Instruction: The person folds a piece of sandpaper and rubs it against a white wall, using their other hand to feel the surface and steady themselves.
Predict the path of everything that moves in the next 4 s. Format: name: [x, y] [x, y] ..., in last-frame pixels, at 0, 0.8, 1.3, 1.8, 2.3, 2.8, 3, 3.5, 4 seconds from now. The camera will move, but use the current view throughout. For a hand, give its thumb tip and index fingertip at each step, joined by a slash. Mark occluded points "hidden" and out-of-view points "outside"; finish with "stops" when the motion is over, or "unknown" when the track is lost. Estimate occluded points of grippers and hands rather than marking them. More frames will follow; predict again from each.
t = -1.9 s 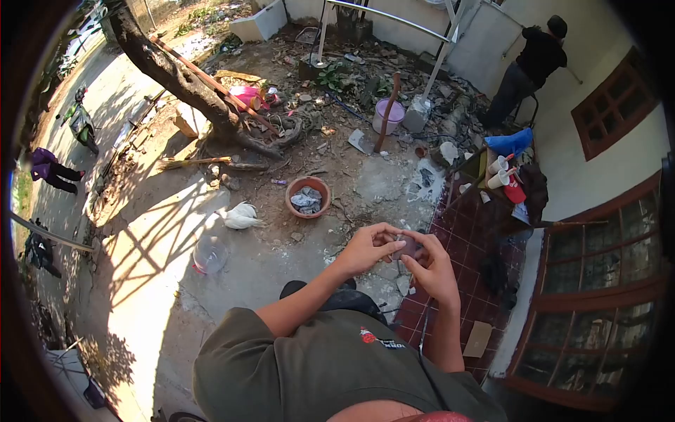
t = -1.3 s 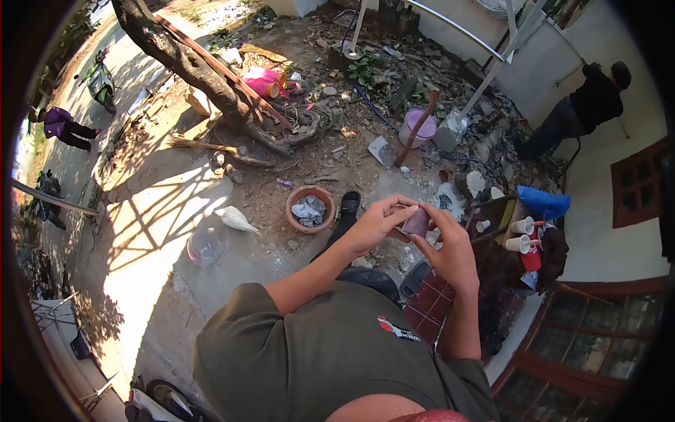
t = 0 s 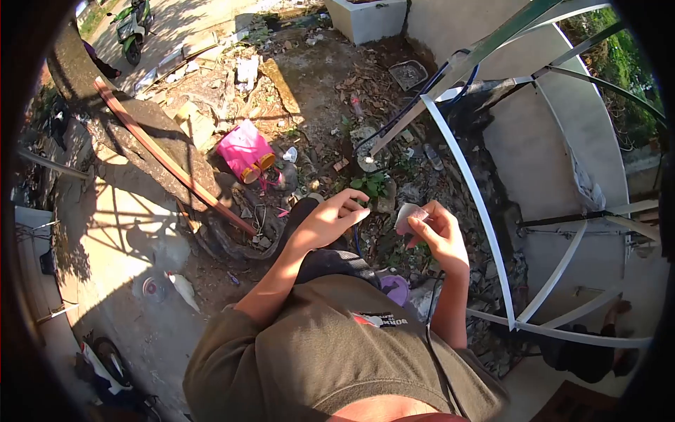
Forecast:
small reddish-brown piece of sandpaper: [409, 218] [352, 6] outside outside outside outside outside outside hidden
left hand: [365, 215]/[365, 202] [345, 7]/[352, 7] outside outside outside outside outside outside outside
right hand: [412, 219]/[416, 221] [352, 1]/[356, 4] outside outside outside outside outside outside outside

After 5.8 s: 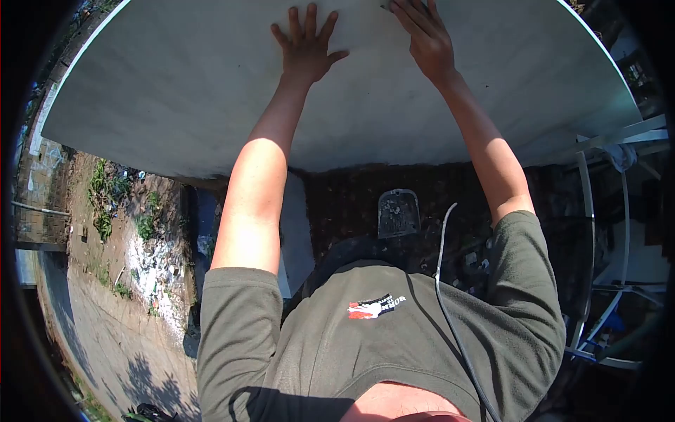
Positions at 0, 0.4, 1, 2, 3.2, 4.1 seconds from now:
small reddish-brown piece of sandpaper: [392, 6] [380, 32] [385, 26] [457, 162] [604, 381] [569, 377]
left hand: [342, 52]/[327, 13] [341, 50]/[324, 14] [345, 53]/[329, 15] [340, 48]/[325, 11] [354, 281]/[345, 276] [340, 360]/[334, 359]
right hand: [411, 26]/[393, 10] [402, 41]/[386, 29] [404, 38]/[386, 26] [468, 174]/[453, 159] [601, 387]/[608, 381] [570, 380]/[587, 361]

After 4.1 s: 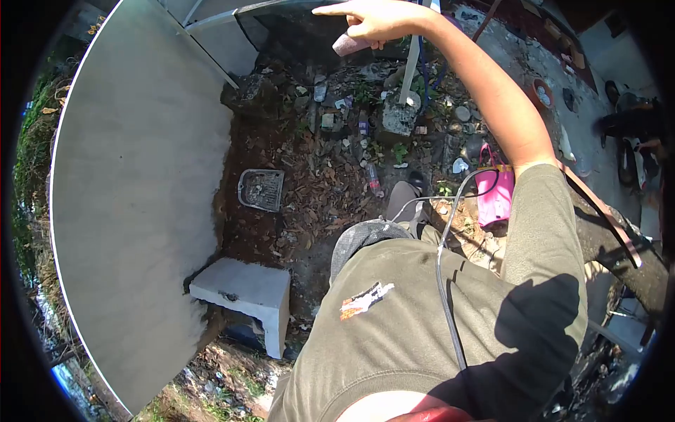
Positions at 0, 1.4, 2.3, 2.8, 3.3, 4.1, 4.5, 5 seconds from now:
small reddish-brown piece of sandpaper: [349, 43] [520, 6] outside outside outside outside outside outside
left hand: [329, 302]/[332, 305] [519, 5]/[516, 5] outside outside outside outside outside outside
right hand: [350, 42]/[317, 11] [525, 5]/[521, 4] outside outside outside outside outside outside

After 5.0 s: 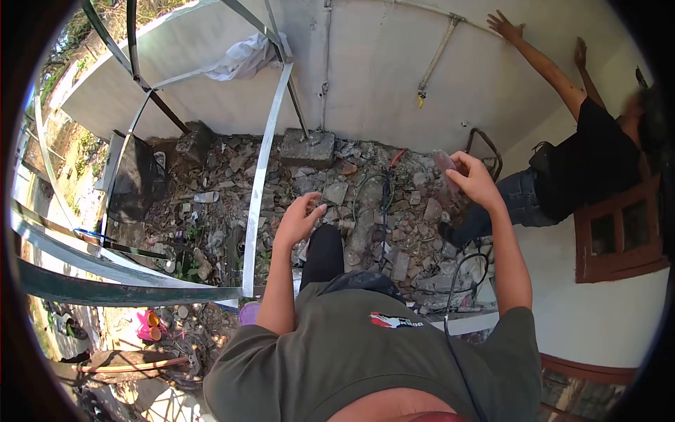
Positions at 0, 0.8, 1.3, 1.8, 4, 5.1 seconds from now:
small reddish-brown piece of sandpaper: [446, 169] [384, 59] outside outside hidden hidden
left hand: [324, 208]/[319, 196] [315, 73]/[317, 70] [340, 31]/[341, 26] [369, 26]/[367, 20] [385, 4]/outside [369, 44]/[367, 30]
right hand: [447, 171]/[449, 169] [385, 61]/[387, 61] outside outside outside [400, 40]/[395, 33]

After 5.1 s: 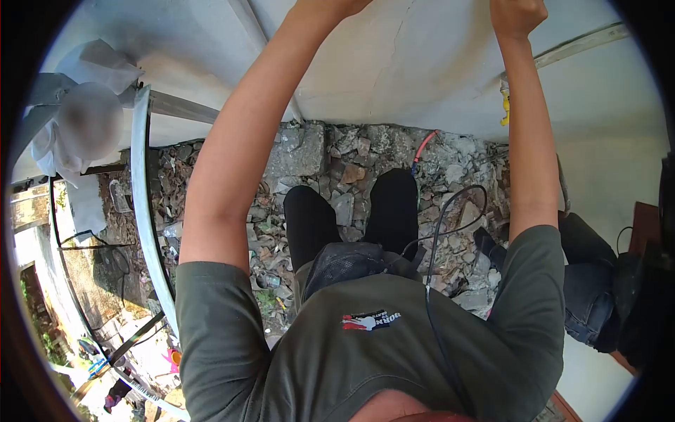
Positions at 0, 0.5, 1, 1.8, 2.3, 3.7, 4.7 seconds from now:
small reddish-brown piece of sandpaper: hidden [447, 18] [441, 29] [460, 43] hidden outside outside
left hand: outside outside [373, 25]/outside [369, 29]/outside stops
right hand: outside [464, 33]/[449, 15] [451, 40]/[438, 25] [466, 52]/[458, 35] [492, 2]/outside [471, 8]/outside [489, 10]/outside

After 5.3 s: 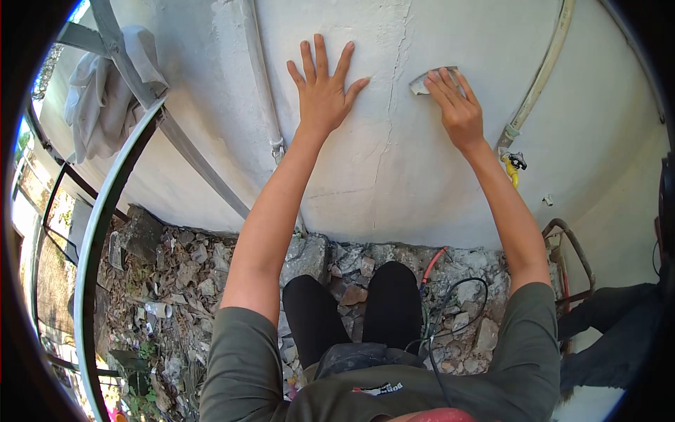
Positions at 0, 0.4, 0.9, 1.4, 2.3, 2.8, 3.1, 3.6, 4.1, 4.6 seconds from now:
small reddish-brown piece of sandpaper: [429, 80] [450, 50] [457, 26] [460, 27] [456, 58] [417, 81] hidden hidden hidden [316, 38]
right hand: [448, 89]/[432, 72] [462, 65]/[449, 47] [468, 40]/[457, 21] [472, 47]/[462, 26] [470, 78]/[459, 61] [430, 93]/[416, 78] [415, 8]/outside outside [378, 13]/outside [344, 51]/[318, 39]

